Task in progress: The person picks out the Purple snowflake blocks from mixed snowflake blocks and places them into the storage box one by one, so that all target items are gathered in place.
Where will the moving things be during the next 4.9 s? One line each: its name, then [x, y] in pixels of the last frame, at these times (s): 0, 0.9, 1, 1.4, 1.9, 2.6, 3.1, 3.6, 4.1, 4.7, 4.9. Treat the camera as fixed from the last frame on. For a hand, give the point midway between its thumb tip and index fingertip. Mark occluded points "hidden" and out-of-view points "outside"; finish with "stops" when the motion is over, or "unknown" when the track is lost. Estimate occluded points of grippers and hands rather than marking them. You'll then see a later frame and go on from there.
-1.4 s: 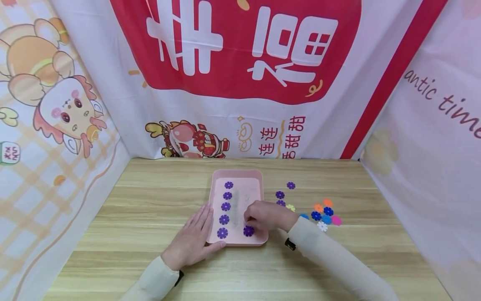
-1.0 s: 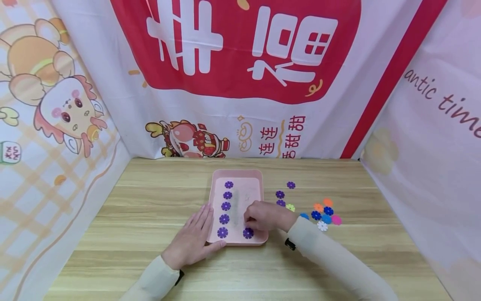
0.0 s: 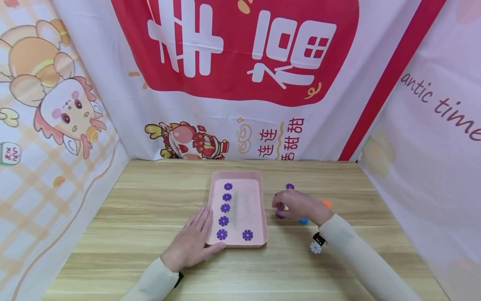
purple snowflake block: [280, 215] [281, 215] [281, 215] [280, 215] [281, 216] [276, 205] [260, 203] [250, 215] [247, 219] stops
right hand: [271, 213] [275, 216] [274, 216] [274, 216] [276, 216] [272, 202] [256, 201] [243, 210] [239, 215] [241, 211] [249, 199]

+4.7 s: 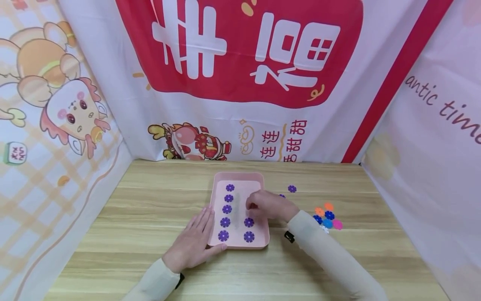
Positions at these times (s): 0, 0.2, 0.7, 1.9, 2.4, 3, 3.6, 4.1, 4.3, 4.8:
purple snowflake block: [282, 208] [282, 208] [282, 208] [282, 208] [280, 204] [264, 197] [251, 205] [249, 208] stops
right hand: [243, 212] [251, 201] [272, 198] [276, 207] [276, 202] [260, 195] [247, 202] [242, 205] [242, 204] [252, 191]

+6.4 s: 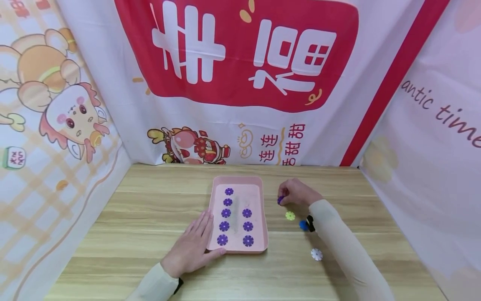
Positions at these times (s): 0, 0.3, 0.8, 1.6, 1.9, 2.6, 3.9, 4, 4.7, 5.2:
purple snowflake block: [280, 200] [278, 195] [263, 186] [247, 199] stops
purple snowflake block: [291, 192] [291, 192] [291, 192] [291, 192] [291, 192] hidden [290, 192] [291, 193] [279, 187] [258, 183]
right hand: [275, 200] [276, 195] [261, 184] [246, 192] [244, 197] [260, 186] [285, 192] [285, 193] [276, 186] [256, 181]

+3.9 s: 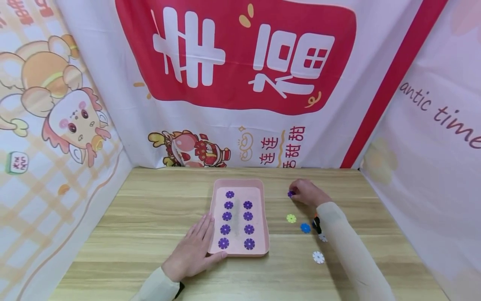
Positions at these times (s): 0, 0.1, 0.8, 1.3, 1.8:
purple snowflake block: [291, 194] [291, 195] [279, 189] [259, 185] hidden
right hand: [285, 194] [286, 195] [277, 188] [256, 183] unknown

